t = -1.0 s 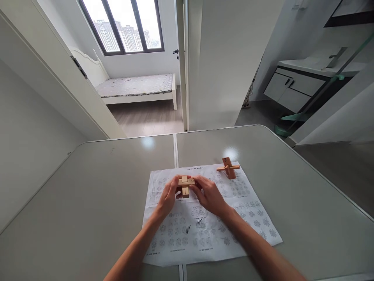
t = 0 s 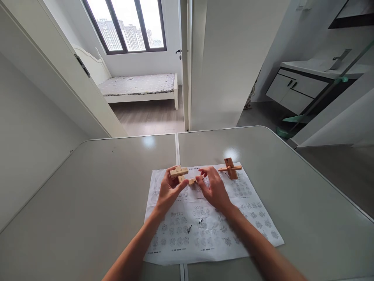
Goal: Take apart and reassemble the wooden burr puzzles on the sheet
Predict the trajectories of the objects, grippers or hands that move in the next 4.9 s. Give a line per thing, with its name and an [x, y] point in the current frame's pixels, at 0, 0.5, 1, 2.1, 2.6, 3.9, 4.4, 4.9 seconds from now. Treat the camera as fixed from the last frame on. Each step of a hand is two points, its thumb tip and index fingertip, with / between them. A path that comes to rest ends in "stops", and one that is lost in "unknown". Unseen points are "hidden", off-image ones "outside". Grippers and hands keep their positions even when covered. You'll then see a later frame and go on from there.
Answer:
light wooden burr puzzle: [179, 173] [176, 171] [182, 173] [188, 179] [189, 182] [215, 164] [211, 165] [211, 165]
left hand: [188, 179]/[181, 169] [185, 175]/[177, 166] [193, 183]/[182, 167] [198, 190]/[189, 171] [193, 196]/[194, 176] [176, 169]/[180, 168] stops
right hand: [198, 178]/[196, 173] [196, 184]/[193, 177] [198, 177]/[196, 177] [199, 177]/[196, 173] [194, 184]/[199, 194] [215, 162]/[216, 170] [199, 174]/[201, 181] [194, 179]/[197, 183]

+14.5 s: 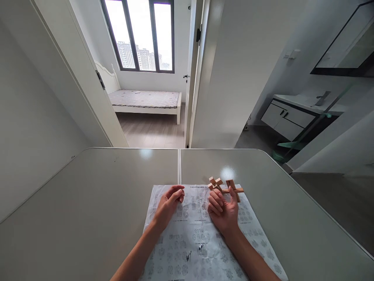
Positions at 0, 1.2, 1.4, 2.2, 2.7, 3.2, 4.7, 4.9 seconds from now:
brown wooden puzzle slat: [233, 190] [212, 195] [206, 202] [196, 204] [193, 202] [194, 205] [193, 201] [193, 200]
left hand: [182, 190]/[184, 190] [189, 198]/[190, 193] [201, 221]/[197, 195] [200, 221]/[195, 192] [198, 217]/[191, 190] [199, 221]/[193, 190] [199, 214]/[188, 186] [199, 215]/[187, 184]
right hand: [228, 185]/[223, 199] [201, 197]/[201, 204] [195, 205]/[197, 209] [193, 210]/[192, 205] [206, 194]/[200, 195] [203, 197]/[199, 204] [204, 195]/[198, 201] [204, 195]/[198, 200]

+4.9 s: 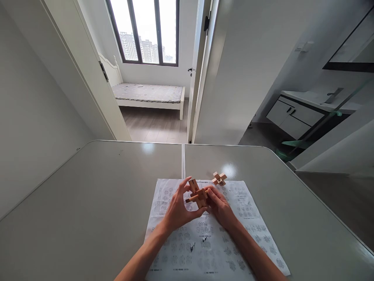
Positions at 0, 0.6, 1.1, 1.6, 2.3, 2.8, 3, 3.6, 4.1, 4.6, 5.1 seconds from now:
brown wooden puzzle slat: [198, 194] [193, 194] [196, 195] [195, 195] [193, 193] [186, 187] [182, 185] [176, 184] [169, 182] stops
left hand: [203, 208]/[192, 178] [201, 202]/[191, 177] [205, 209]/[196, 183] [203, 207]/[197, 186] [204, 205]/[194, 185] [197, 193]/[184, 179] [193, 189]/[177, 176] [185, 188]/[172, 173] [182, 183]/[174, 170] [194, 194]/[198, 184] [196, 194]/[195, 198]
right hand: [209, 189]/[202, 194] [205, 191]/[201, 195] [205, 191]/[201, 193] [203, 191]/[199, 190] [205, 187]/[202, 190] [210, 184]/[207, 185] [210, 185]/[206, 185] [210, 185]/[206, 186] [209, 185]/[206, 186] [204, 188]/[202, 190] [200, 192]/[197, 193]

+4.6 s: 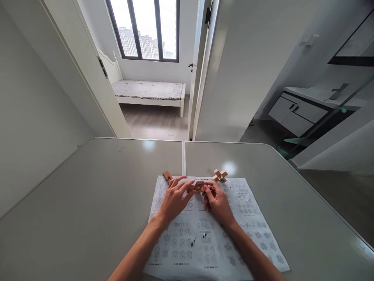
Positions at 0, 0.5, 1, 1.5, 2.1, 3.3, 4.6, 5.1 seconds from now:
brown wooden slat with cutout: [200, 186] [195, 188] [196, 188] [196, 189] [190, 182] [191, 186] [161, 171] [160, 174]
brown wooden puzzle slat: [195, 188] [197, 193] [197, 193] [197, 195] [197, 192] [194, 204] [195, 195] [196, 192]
left hand: [194, 190]/[198, 181] [196, 191]/[195, 195] [197, 192]/[194, 195] [196, 192]/[193, 197] [193, 188]/[191, 192] [192, 189]/[190, 200] [164, 174]/[163, 181] [164, 177]/[162, 186]
right hand: [204, 185]/[202, 187] [200, 189]/[197, 190] [201, 191]/[197, 192] [199, 192]/[197, 195] [196, 195]/[193, 191] [193, 207]/[196, 209] [195, 197]/[199, 202] [197, 193]/[201, 201]

